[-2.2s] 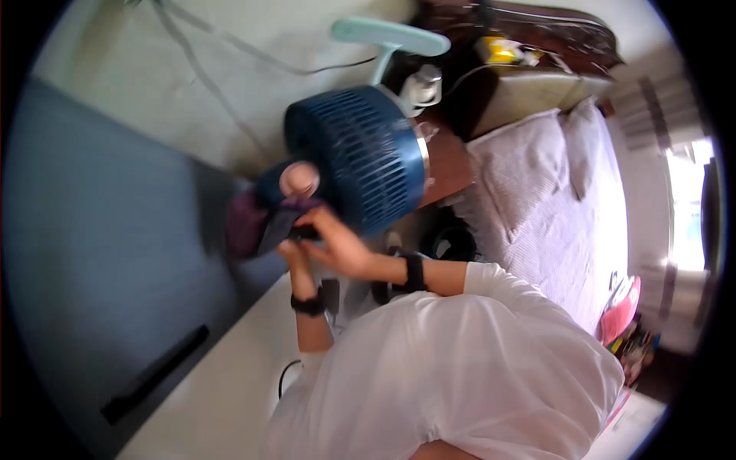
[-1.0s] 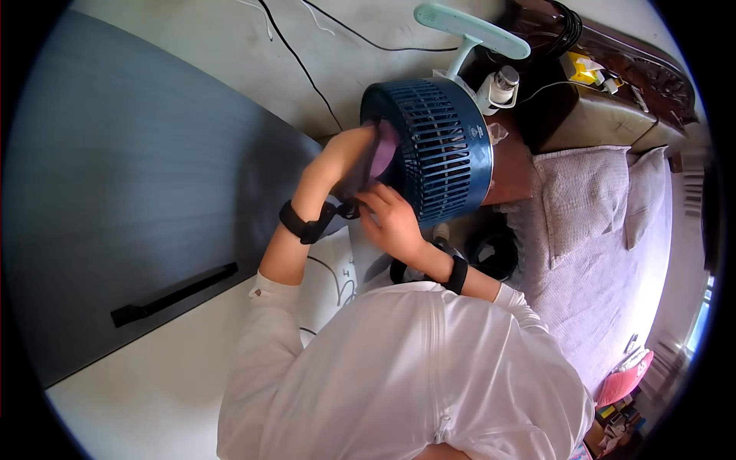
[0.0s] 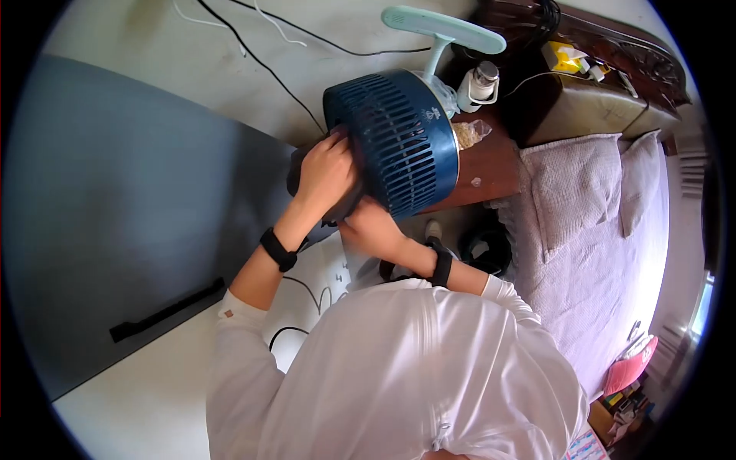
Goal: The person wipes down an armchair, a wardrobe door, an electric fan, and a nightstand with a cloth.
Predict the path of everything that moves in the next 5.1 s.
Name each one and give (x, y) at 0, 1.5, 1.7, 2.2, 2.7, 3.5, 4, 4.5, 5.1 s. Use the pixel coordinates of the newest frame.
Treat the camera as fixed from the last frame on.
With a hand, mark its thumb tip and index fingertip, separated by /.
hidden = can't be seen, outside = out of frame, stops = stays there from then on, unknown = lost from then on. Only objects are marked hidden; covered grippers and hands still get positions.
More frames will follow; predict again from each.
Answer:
purple and dark gray cloth: (345, 190) (316, 194) (328, 218) (300, 172) (310, 182) (365, 237) (440, 264) (509, 232) (463, 191)
left hand: (351, 162)/(354, 146) (329, 221)/(328, 208) (340, 218)/(349, 211) (310, 184)/(299, 165) (334, 179)/(317, 168) (371, 248)/(372, 232) (436, 280)/(437, 269) (471, 247)/(470, 236) (425, 192)/(419, 190)
right hand: (342, 224)/(342, 215) (340, 229)/(337, 218) (344, 230)/(339, 219) (342, 238)/(325, 210) (337, 235)/(320, 212) (394, 276)/(386, 258) (488, 274)/(494, 265) (545, 240)/(557, 230) (505, 178)/(507, 170)

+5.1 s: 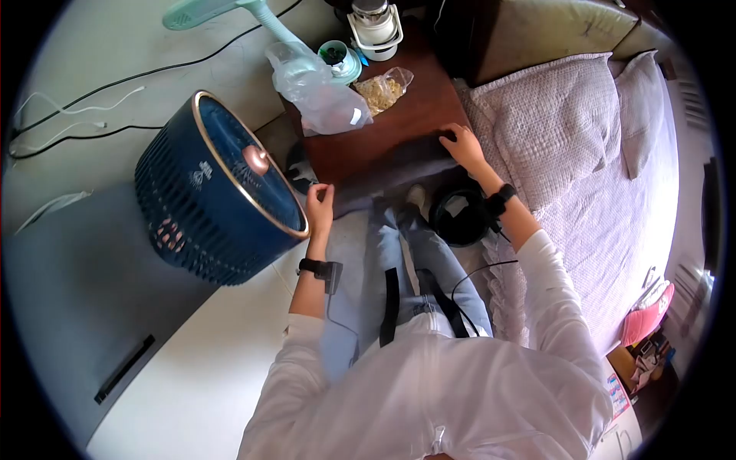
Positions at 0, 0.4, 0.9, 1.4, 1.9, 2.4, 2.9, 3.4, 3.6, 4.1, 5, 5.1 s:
purple and dark gray cloth: (382, 172) (379, 154) (382, 151) (384, 151) (385, 151) (377, 153) (410, 110) (417, 132) (402, 160) (353, 174) (362, 155) (367, 145)
small clear bag of yellow snacks: (383, 91) (383, 91) (382, 87) (412, 57) (406, 33) (413, 33) (413, 33) (413, 33) (413, 33) (413, 33) hidden hidden
large translucent plastic bag: (320, 94) (320, 94) (320, 94) (320, 94) (320, 94) (320, 94) (320, 94) (320, 94) (320, 94) (320, 94) (445, 73) (438, 64)
left hand: (332, 186)/(326, 184) (372, 195)/(365, 168) (366, 197)/(363, 169) unknown
right hand: (440, 141)/(443, 128) (397, 116)/(407, 89) (404, 84)/(407, 80) (423, 43)/(425, 44) (405, 28)/(404, 26) (405, 139)/(400, 116) (392, 109)/(382, 84) (426, 114)/(432, 91) (411, 154)/(416, 130) (342, 144)/(352, 118) (473, 71)/(474, 63) (470, 61)/(480, 59)

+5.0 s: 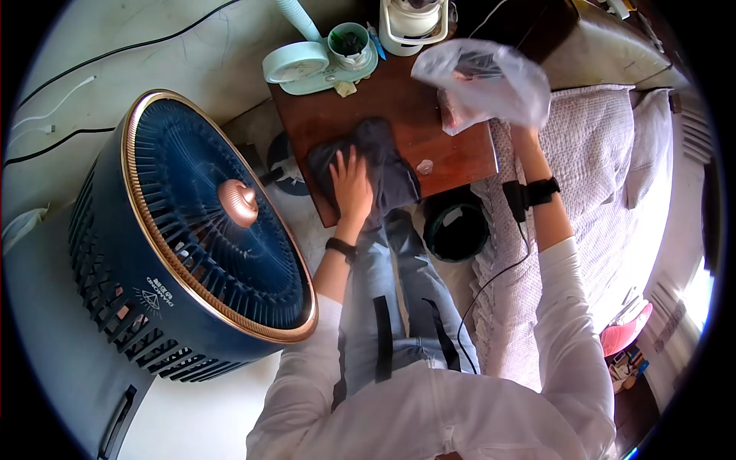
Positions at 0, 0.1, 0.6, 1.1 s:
purple and dark gray cloth: (368, 170) (376, 159) (366, 150) (362, 171)
left hand: (364, 176)/(363, 157) (378, 163)/(378, 144) (346, 154)/(335, 137) (343, 226)/(338, 208)
right hand: (515, 90)/(515, 80) (519, 80)/(525, 78) (397, 172)/(406, 136) (333, 182)/(328, 152)

